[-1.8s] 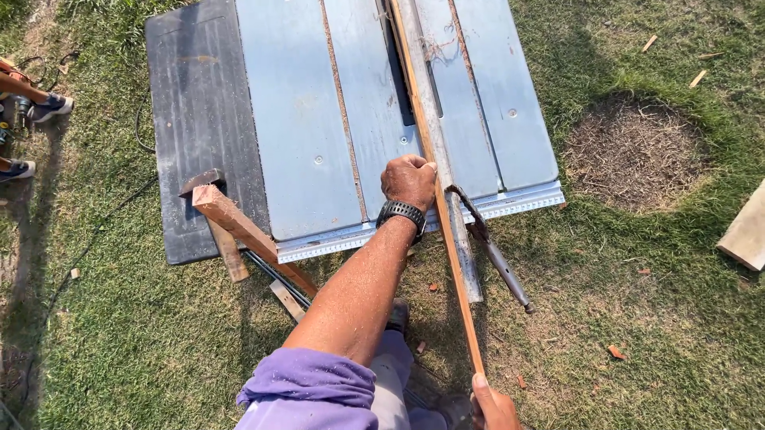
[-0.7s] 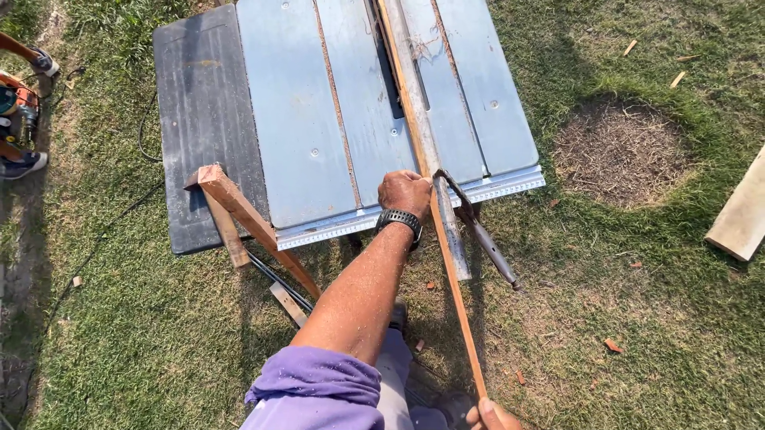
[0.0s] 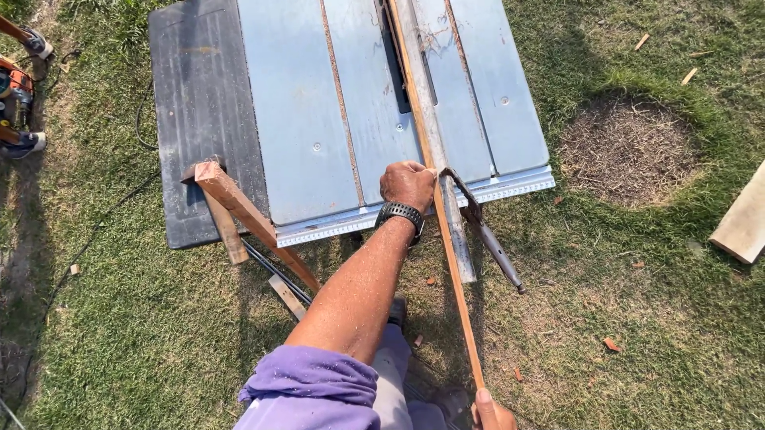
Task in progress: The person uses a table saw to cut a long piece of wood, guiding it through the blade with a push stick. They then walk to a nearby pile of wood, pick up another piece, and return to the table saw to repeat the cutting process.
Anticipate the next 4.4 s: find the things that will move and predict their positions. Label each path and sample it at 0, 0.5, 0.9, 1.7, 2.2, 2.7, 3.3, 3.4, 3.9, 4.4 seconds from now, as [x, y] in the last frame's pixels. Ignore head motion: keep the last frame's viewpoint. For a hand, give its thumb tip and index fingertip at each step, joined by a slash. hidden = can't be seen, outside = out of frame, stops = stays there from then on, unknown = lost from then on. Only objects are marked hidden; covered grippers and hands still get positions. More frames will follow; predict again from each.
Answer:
long thin wooden strip: [438, 197] [434, 185] [435, 186] [435, 188] [435, 185] [431, 175] stops
left hand: [432, 174]/[430, 176] [428, 157]/[425, 162] [429, 166]/[426, 171] [436, 187]/[433, 194] [434, 179]/[431, 188] [429, 166]/[426, 173] [428, 158]/[425, 166] [427, 158]/[424, 164] [427, 152]/[423, 159] [432, 179]/[429, 184]
right hand: [486, 386]/[473, 427] [478, 369]/[465, 408] [478, 367]/[467, 401] [480, 360]/[467, 392] [477, 355]/[466, 385] [472, 337]/[459, 368] [472, 330]/[460, 362] [471, 327]/[459, 360] [469, 322]/[457, 353] [468, 319]/[457, 349]

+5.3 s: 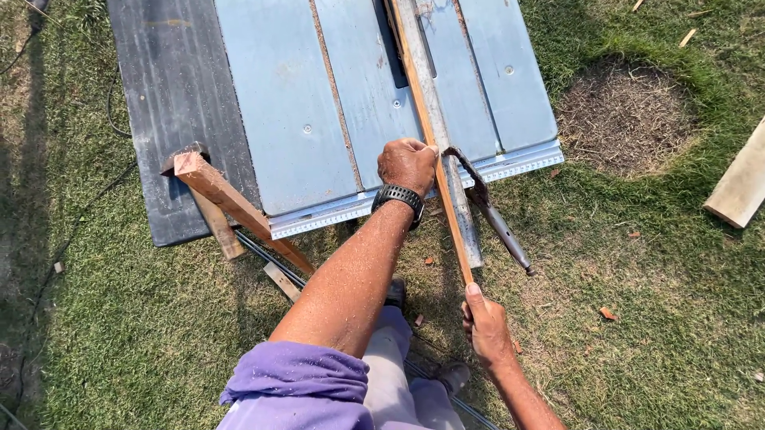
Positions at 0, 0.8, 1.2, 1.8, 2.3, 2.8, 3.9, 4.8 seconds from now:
long thin wooden strip: [430, 141] [430, 138] [426, 125] [429, 136] [429, 136] [429, 130] [423, 113] [418, 89]
left hand: [434, 151]/[431, 157] [431, 139]/[427, 147] [440, 167]/[436, 174] [435, 167]/[434, 167] [438, 160]/[435, 168] [437, 154]/[434, 161] [433, 136]/[428, 146] [429, 128]/[425, 136]
right hand: [476, 291]/[464, 320] [471, 280]/[461, 307] [470, 274]/[460, 301] [471, 268]/[456, 298] [468, 286]/[453, 306] [467, 278]/[451, 302] [462, 259]/[446, 284] [458, 248]/[439, 269]

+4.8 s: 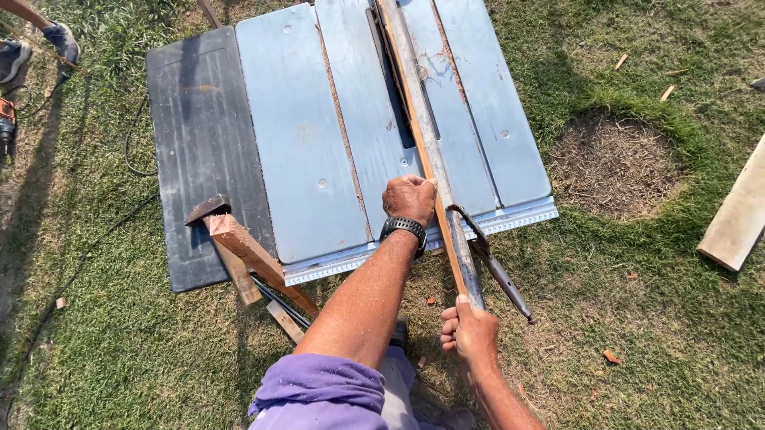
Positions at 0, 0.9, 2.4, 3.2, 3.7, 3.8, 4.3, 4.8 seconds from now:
long thin wooden strip: [422, 149] [420, 152] [422, 150] [421, 146] [422, 141] [422, 141] [421, 139] [414, 128]
left hand: [432, 183]/[429, 190] [432, 204]/[434, 204] [429, 181]/[427, 182] [433, 202]/[434, 200] [432, 197]/[433, 195] [432, 195]/[434, 194] [430, 192]/[433, 188] [427, 184]/[432, 181]
right hand: [461, 296]/[443, 316] [462, 287]/[446, 305] [454, 266]/[437, 284] [451, 258]/[437, 275] [451, 253]/[438, 270] [451, 251]/[438, 268] [449, 246]/[434, 262] [444, 240]/[442, 255]

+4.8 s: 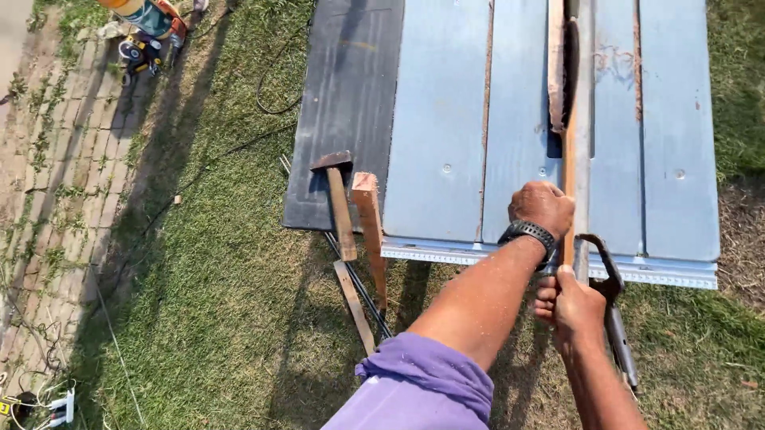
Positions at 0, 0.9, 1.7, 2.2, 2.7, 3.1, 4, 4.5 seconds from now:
long thin wooden strip: [570, 137] [589, 98] [567, 153] [568, 160] [573, 173] [579, 174] [576, 168] [576, 167]
wooden-handled hammer: [339, 207] [349, 205] [458, 78] outside [555, 379] [563, 344] [550, 333] [549, 326]
left hand: [562, 201]/[567, 199] [504, 181]/[503, 183] [567, 205]/[564, 209] [564, 200]/[558, 198] [572, 203]/[567, 208] [570, 203]/[564, 207] [566, 196]/[559, 199] [566, 191]/[554, 199]
right hand: [560, 266]/[553, 281] [341, 164]/[313, 140] [500, 65]/[511, 22] outside outside/[565, 411] [566, 412]/[566, 378] [550, 390]/[552, 366] [550, 385]/[550, 362]

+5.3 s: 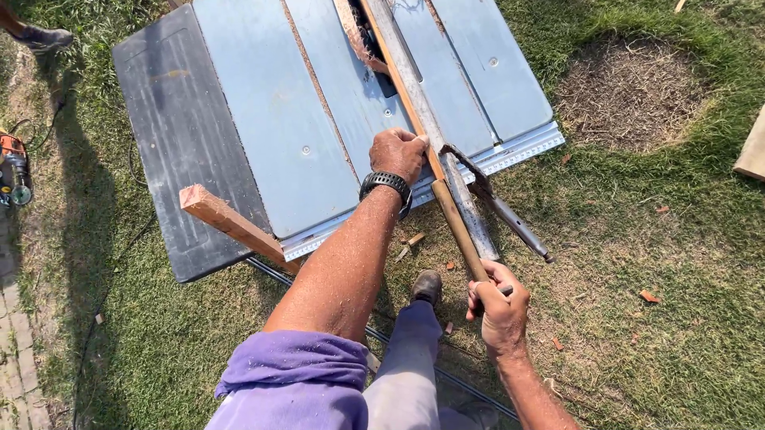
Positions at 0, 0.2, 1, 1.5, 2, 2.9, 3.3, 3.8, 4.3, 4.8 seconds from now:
long thin wooden strip: [400, 91] [402, 90] [399, 84] [380, 38] [373, 29] [371, 19] [375, 18] [373, 12] outside outside
wooden-handled hammer: [463, 236] [464, 236] [464, 229] [462, 219] [458, 214] [455, 203] [455, 200] [450, 192] [449, 184] [446, 181]
left hand: [426, 142]/[418, 149] [425, 140]/[420, 146] [423, 134]/[417, 142] [420, 124]/[414, 134] [419, 124]/[412, 135] [423, 135]/[417, 142] [421, 131]/[416, 138] [421, 130]/[416, 132] [418, 120]/[415, 129] [417, 117]/[412, 125]
right hand: [475, 286]/[469, 267] [476, 286]/[471, 265] [474, 277]/[470, 255] [475, 268]/[467, 245] [474, 262]/[465, 245] [469, 247]/[460, 234] [462, 242]/[460, 210] [461, 236]/[458, 198] [461, 228]/[454, 193] [460, 221]/[452, 189]

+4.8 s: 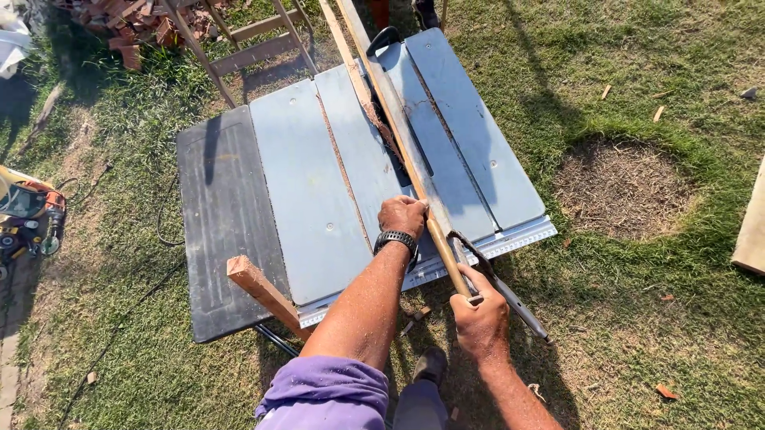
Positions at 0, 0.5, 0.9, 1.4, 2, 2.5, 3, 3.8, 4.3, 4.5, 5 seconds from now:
long thin wooden strip: [385, 110] [372, 80] [385, 102] [378, 84] [362, 61] [371, 78] [369, 77] [375, 73] [372, 84] [377, 88] [381, 96]
wooden-handled hammer: [449, 262] [449, 259] [447, 257] [448, 250] [446, 249] [442, 240] [441, 238] [441, 196] [411, 48] [447, 160] [439, 238]
left hand: [425, 203]/[421, 209] [425, 199]/[420, 208] [427, 203]/[422, 205] [425, 200]/[422, 203] [425, 194]/[421, 196] stops
right hand: [461, 299]/[454, 269] [459, 293]/[452, 262] [456, 288]/[450, 259] [457, 282]/[453, 254] [453, 275]/[450, 247] [452, 273]/[448, 244] [452, 270]/[447, 243] [455, 230]/[454, 200] [436, 126]/[432, 61] [458, 214]/[465, 159] [448, 277]/[445, 248]

